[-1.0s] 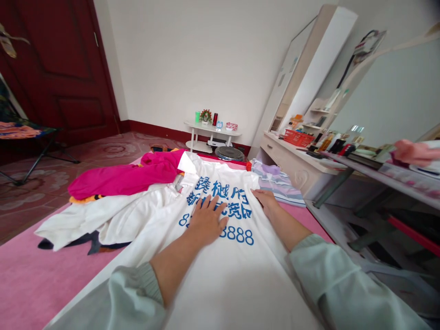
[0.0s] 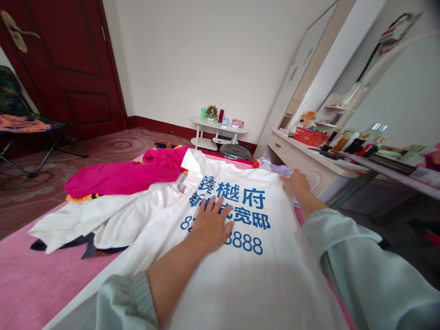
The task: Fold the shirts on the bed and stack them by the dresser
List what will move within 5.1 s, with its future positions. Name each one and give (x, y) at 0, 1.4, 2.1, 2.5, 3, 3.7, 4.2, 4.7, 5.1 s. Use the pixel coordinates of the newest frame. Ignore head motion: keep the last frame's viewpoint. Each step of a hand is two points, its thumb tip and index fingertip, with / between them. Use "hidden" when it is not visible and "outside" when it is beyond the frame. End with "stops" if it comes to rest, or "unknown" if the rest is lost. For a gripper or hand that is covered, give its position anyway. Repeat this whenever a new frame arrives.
white T-shirt with blue print: (225, 247) (225, 246) (224, 243) (223, 240) (219, 245) (220, 250) (217, 246) stops
right hand: (283, 176)/(290, 173) (295, 180)/(297, 172) (292, 208)/(291, 203) (303, 243)/(310, 246) (339, 318)/(320, 295) outside (236, 252)/(233, 237) (222, 219)/(224, 204) (223, 218)/(224, 205)

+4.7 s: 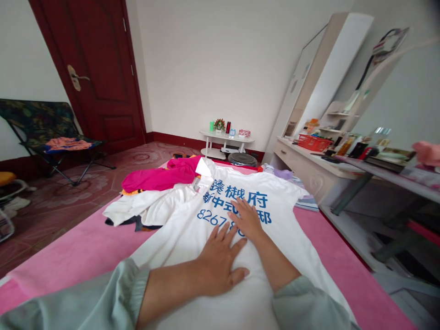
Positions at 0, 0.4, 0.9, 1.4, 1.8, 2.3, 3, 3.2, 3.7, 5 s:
white T-shirt with blue print: (227, 238) (227, 238) (223, 239) (224, 237) (226, 235) (231, 235) (232, 241) (234, 243) (232, 238) (231, 238)
left hand: (250, 274)/(248, 239) (221, 191)/(225, 176) (211, 176)/(208, 175) (196, 158)/(197, 156) (210, 163)/(211, 162) (233, 195)/(229, 186) (234, 193)/(229, 185) (234, 193)/(229, 185) (234, 192)/(230, 185) (230, 192)/(229, 185)

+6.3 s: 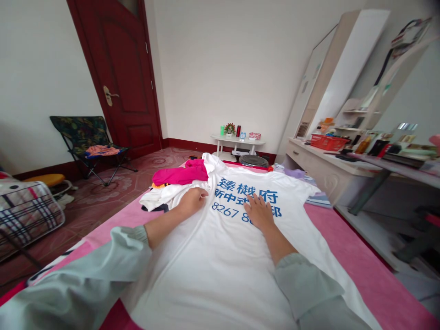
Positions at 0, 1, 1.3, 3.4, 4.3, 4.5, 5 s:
white T-shirt with blue print: (232, 229) (231, 230) (230, 229) (255, 230) (261, 232) (261, 232) (263, 236)
left hand: (205, 200)/(209, 198) (194, 217)/(183, 216) (185, 218)/(182, 217) (270, 250)/(277, 249) (253, 212)/(250, 202) stops
right hand: (246, 204)/(248, 195) (246, 203)/(248, 195) (246, 203)/(249, 196) (254, 178)/(257, 176) (261, 179)/(258, 176) (251, 183)/(248, 180) (249, 177)/(246, 171)

